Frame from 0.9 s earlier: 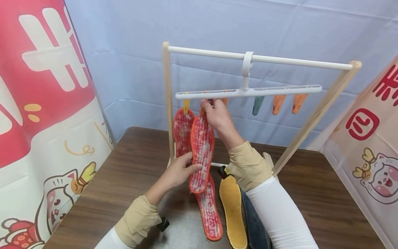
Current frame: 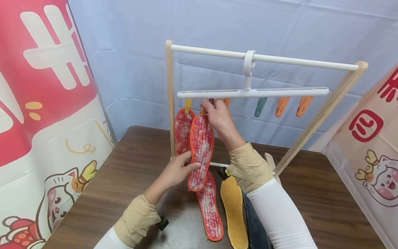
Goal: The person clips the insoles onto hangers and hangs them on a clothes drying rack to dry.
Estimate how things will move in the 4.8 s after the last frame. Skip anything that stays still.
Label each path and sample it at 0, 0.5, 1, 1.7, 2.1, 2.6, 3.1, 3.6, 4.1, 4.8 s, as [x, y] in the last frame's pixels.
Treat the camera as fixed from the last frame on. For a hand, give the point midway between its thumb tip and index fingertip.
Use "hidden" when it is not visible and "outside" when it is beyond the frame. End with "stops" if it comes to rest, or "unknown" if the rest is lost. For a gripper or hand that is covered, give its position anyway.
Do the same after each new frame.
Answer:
red patterned insole: [201, 152] [202, 151] [204, 149] [204, 145] [205, 143] stops
left hand: [205, 160] [207, 158] [208, 156] [208, 155] [206, 157] [205, 154] [204, 152] [204, 151] [203, 153] [204, 160]
right hand: [208, 102] [208, 103] [208, 102] [208, 102] [208, 103] [208, 104] [208, 104] [209, 109] [214, 113] [215, 125]

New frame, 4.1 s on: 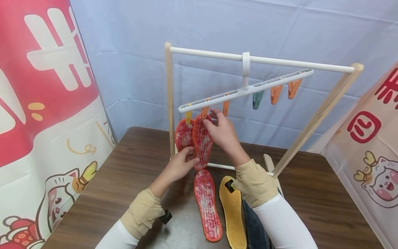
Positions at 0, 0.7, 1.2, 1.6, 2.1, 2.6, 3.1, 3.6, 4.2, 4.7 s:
left hand: [201, 153] [202, 161] [203, 170] [201, 175] [202, 186] [202, 193] [203, 199] [204, 206] [204, 210] [208, 213]
right hand: [211, 114] [213, 126] [217, 137] [220, 145] [222, 154] [220, 162] [219, 168] [216, 178] [215, 183] [214, 191]

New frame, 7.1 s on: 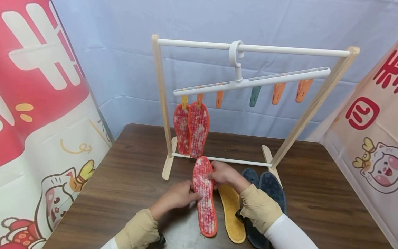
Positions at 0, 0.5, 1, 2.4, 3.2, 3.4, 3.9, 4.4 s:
red patterned insole: [205, 196] [204, 193] [204, 189] [207, 185] [208, 183] [208, 182] [209, 177] [211, 174]
left hand: [203, 195] [202, 187] [204, 183] [207, 178] [208, 175] [208, 174] [210, 171] [211, 167]
right hand: [211, 173] [211, 170] [213, 166] [215, 162] [216, 160] [216, 159] [217, 155] [219, 152]

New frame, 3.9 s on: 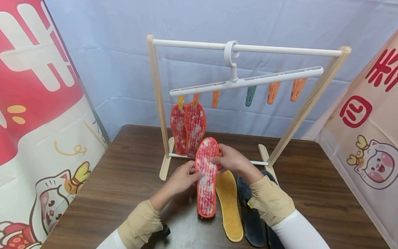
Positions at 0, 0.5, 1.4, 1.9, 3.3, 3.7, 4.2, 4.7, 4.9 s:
red patterned insole: [206, 177] [208, 174] [209, 167] [210, 164] [211, 156] [211, 155] [211, 153] stops
left hand: [207, 171] [208, 166] [209, 161] [211, 157] [212, 149] [211, 149] [212, 147] stops
right hand: [214, 154] [216, 151] [217, 146] [218, 143] [221, 125] [222, 114] [223, 102] [221, 96] [220, 95]

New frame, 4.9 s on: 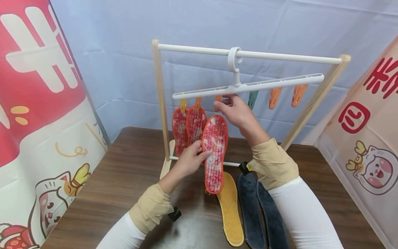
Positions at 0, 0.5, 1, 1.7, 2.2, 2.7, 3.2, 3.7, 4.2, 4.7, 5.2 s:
red patterned insole: [215, 154] [215, 152] [216, 152] [215, 148] [215, 146] [215, 143] [215, 143] [215, 141] [215, 138] [214, 137] [215, 134]
left hand: [215, 149] [216, 147] [216, 147] [217, 144] [216, 141] [216, 139] [216, 139] [215, 140] [214, 139] [213, 144] [212, 149]
right hand: [222, 99] [222, 98] [222, 98] [222, 98] [221, 97] [221, 97] [222, 97] [221, 97] [220, 97] [220, 99] [224, 109]

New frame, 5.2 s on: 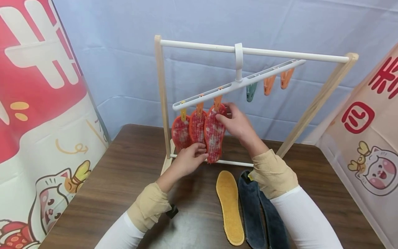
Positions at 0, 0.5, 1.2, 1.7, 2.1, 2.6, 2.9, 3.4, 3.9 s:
yellow insole: [230, 207] [230, 207] [230, 207] [230, 207] [230, 207] [230, 207] [230, 207] [230, 207] [225, 201]
left hand: [211, 150] [212, 158] [218, 176] [219, 186] [219, 195] [221, 205] [221, 208] [222, 212] [221, 216]
right hand: [224, 109] [228, 124] [232, 141] [232, 150] [232, 156] [231, 162] [231, 165] [231, 168] [230, 170]

